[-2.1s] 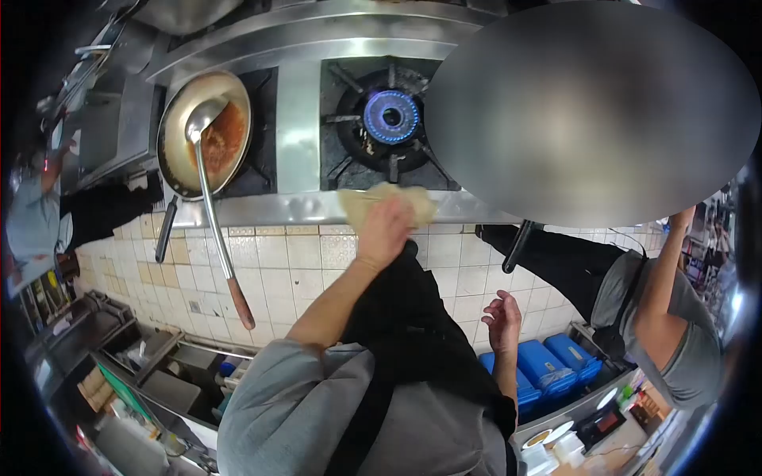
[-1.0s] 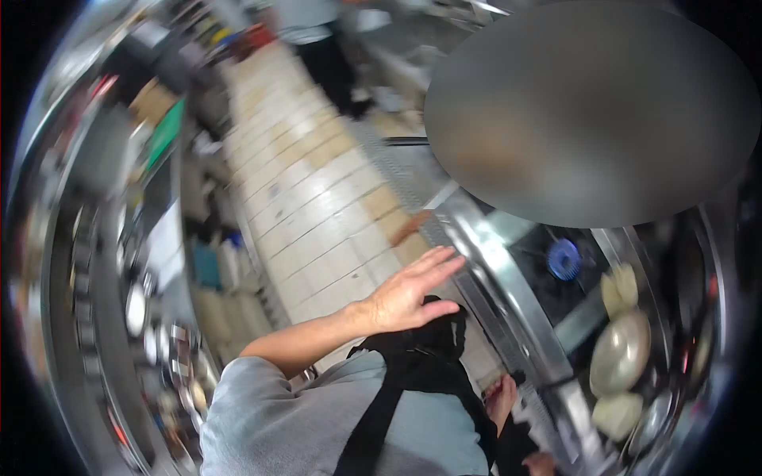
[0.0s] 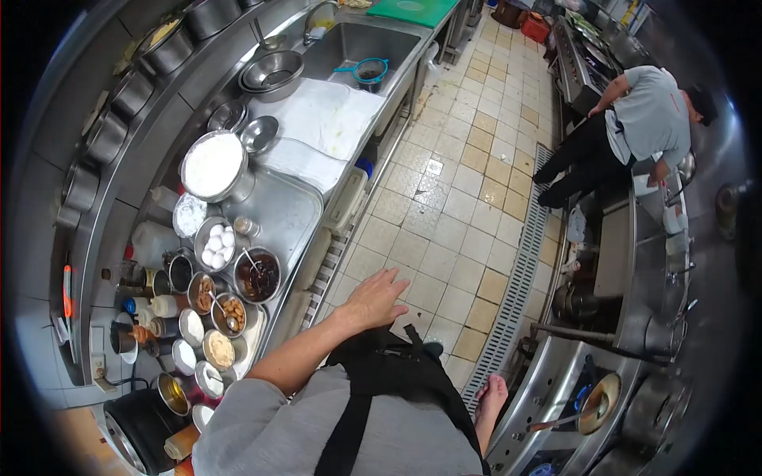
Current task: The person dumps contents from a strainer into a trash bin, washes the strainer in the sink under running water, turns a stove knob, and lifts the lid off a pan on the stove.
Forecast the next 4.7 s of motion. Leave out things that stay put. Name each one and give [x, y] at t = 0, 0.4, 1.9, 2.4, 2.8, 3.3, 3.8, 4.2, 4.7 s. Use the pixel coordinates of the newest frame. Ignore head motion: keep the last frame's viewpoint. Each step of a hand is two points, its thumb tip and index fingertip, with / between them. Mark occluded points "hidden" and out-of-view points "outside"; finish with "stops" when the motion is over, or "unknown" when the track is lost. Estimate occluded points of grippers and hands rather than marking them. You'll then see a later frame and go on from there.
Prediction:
blue mesh strainer: [370, 70] [370, 70] [370, 70] [370, 70] [370, 76] [367, 62] [365, 54] [366, 46] [375, 36]
left hand: [403, 310]/[406, 281] [413, 233]/[407, 205] [358, 72]/[357, 76] [366, 87]/[371, 94] [367, 93]/[365, 99] [362, 78]/[358, 83] [354, 72]/[353, 72] [358, 62]/[358, 64] [365, 48]/[367, 48]
right hand: [494, 375]/[489, 380] [515, 315]/[511, 320] [506, 86]/[507, 89] [474, 39]/[476, 42] [475, 55]/[476, 58] [461, 49]/[464, 53] [426, 36]/[425, 37] [396, 48]/[390, 49] [405, 45]/[406, 50]

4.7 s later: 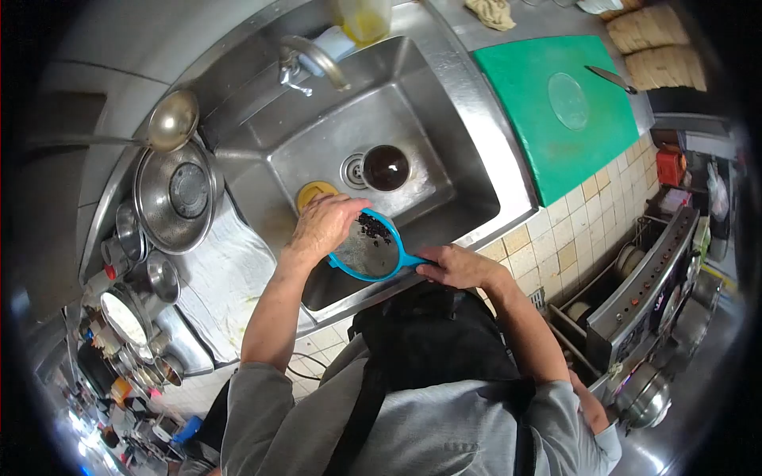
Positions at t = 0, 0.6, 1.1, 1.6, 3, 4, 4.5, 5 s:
blue mesh strainer: [367, 245] [439, 211] [562, 249] [593, 256] [551, 202] [610, 233] [465, 188] [306, 160]
left hand: [355, 213]/[364, 205] [334, 268]/[326, 241] [442, 312]/[435, 297] [512, 168]/[503, 172] [501, 232]/[491, 235] [412, 356]/[401, 350] [508, 271]/[503, 245] [318, 201]/[318, 196]
right hand: [421, 272]/[423, 267] [472, 254]/[459, 252] [568, 289]/[556, 283] [582, 297]/[576, 289] [554, 252]/[557, 230] [599, 279]/[598, 268] [510, 260]/[501, 241] [417, 213]/[411, 200]

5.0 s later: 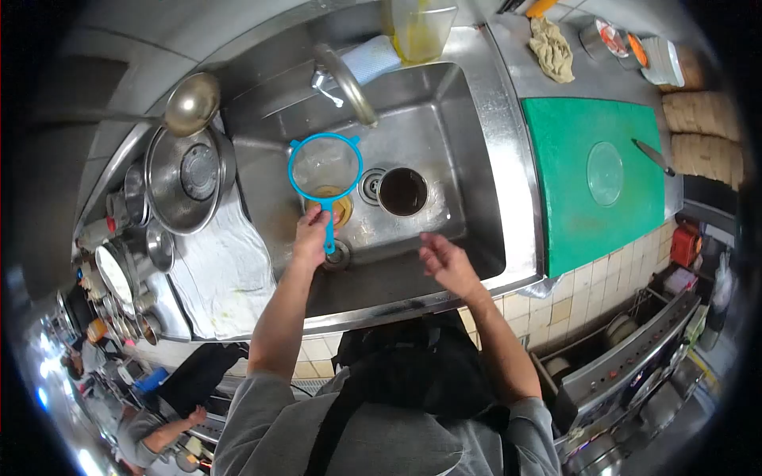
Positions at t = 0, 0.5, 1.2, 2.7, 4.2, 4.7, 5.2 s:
round plastic tub of dark liquid: [402, 192] [402, 192] [402, 192] [526, 193] [580, 180] stops
clear round plastic lid: [605, 174] [605, 174] [605, 174] [605, 174] [607, 165] [571, 73] [560, 67]
crumpled beige rag: [551, 49] [551, 49] [551, 49] [551, 49] [563, 49] [514, 68] [523, 49]
left hand: [327, 212]/[329, 206] [317, 198]/[309, 189] [379, 192]/[377, 186] [484, 176]/[478, 166] [554, 75]/[563, 56] [498, 83]/[494, 67] [528, 118]/[525, 112]
right hand: [422, 253]/[419, 239] [442, 203]/[446, 197] [426, 201]/[429, 197] [563, 216]/[565, 210] [602, 203]/[612, 185] [588, 110]/[585, 91] [632, 148]/[625, 140]

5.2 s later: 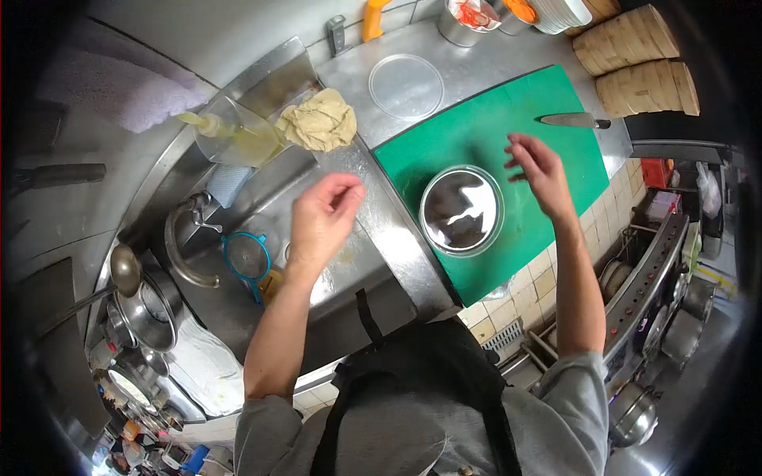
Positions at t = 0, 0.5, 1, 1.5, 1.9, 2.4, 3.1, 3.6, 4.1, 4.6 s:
round plastic tub of dark liquid: [461, 211] [461, 210] [456, 168] [421, 86] [414, 76] [393, 62] stops
crumpled beige rag: [318, 120] [318, 120] [318, 120] [318, 120] [318, 120] [318, 120] [409, 267] [448, 205] [336, 374] [274, 365]
left hand: [360, 190]/[358, 183] [424, 204]/[417, 201] [418, 164]/[413, 159] [383, 74]/[379, 76] [378, 65]/[376, 67] [355, 55]/[354, 59] [408, 284]/[422, 272] [458, 217]/[468, 215] [351, 381]/[354, 373] [287, 374]/[287, 358]
right hand: [517, 148]/[510, 138] [495, 230]/[492, 221] [499, 184]/[498, 176] [463, 97]/[463, 90] [452, 83]/[454, 79] [445, 85]/[444, 81] [521, 236]/[516, 228] [527, 295]/[523, 289] [433, 272]/[427, 266] [301, 336]/[295, 314]

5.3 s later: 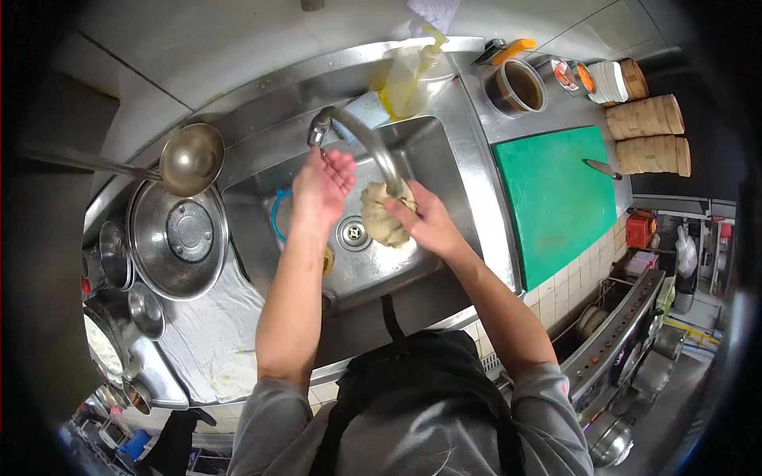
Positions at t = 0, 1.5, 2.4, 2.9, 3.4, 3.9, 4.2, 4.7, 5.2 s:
blue mesh strainer: [282, 214] [282, 214] [282, 214] [282, 214] [291, 215] [345, 212] [388, 202] [397, 200] [399, 190]
crumpled beige rag: [387, 213] [406, 206] [380, 273] [381, 250] [464, 104] stops
light blue sponge: [363, 114] [363, 114] [363, 114] [363, 114] [363, 114] [363, 114] [363, 114] [363, 114] [368, 142]
left hand: [313, 149]/[333, 155] [420, 176]/[418, 174] [365, 235]/[373, 263] [346, 234]/[345, 234] [323, 227]/[312, 218] [309, 222]/[318, 215] [348, 195]/[360, 187] [415, 174]/[411, 158] [392, 161]/[388, 136]
right hand: [388, 203]/[389, 196] [385, 205]/[385, 196] [354, 291]/[354, 271] [386, 269]/[392, 243] [475, 141]/[496, 123] [375, 258]/[385, 236] [386, 268]/[383, 258] [405, 253]/[395, 248] [409, 247]/[399, 244]

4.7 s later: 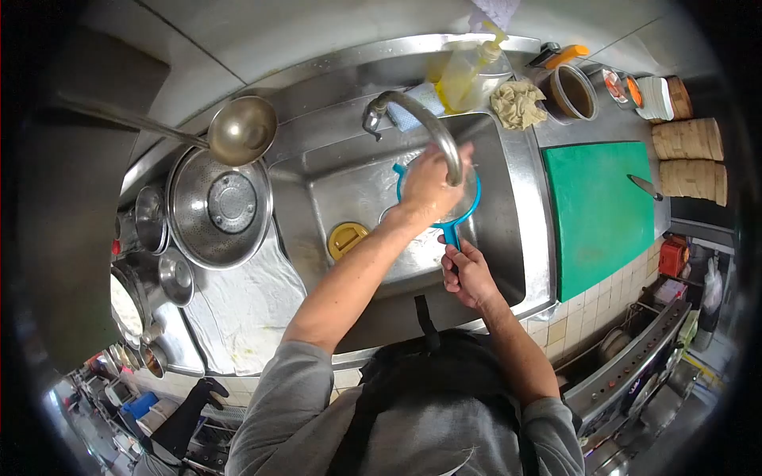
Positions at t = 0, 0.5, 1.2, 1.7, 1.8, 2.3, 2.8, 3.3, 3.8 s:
blue mesh strainer: [446, 193] [449, 183] [434, 213] [448, 215] [452, 205] [453, 199] [428, 188] [425, 189] [416, 192]
light blue sponge: [414, 106] [422, 132] [419, 186] [427, 164] [426, 157] [414, 172] [420, 169] [444, 196] [450, 191]
left hand: [468, 168]/[464, 152] [445, 153]/[443, 128] [432, 183]/[421, 172] [437, 156]/[426, 164] [435, 153]/[425, 160] [409, 152]/[404, 146] [442, 178]/[431, 172] [442, 185]/[435, 174] [464, 216]/[445, 187]
right hand: [449, 247]/[439, 241] [453, 241]/[443, 237] [449, 275]/[439, 269] [482, 269]/[482, 259] [490, 263]/[491, 250] [483, 251]/[493, 241] [460, 255]/[466, 236] [457, 261]/[462, 240] [455, 259]/[461, 240]

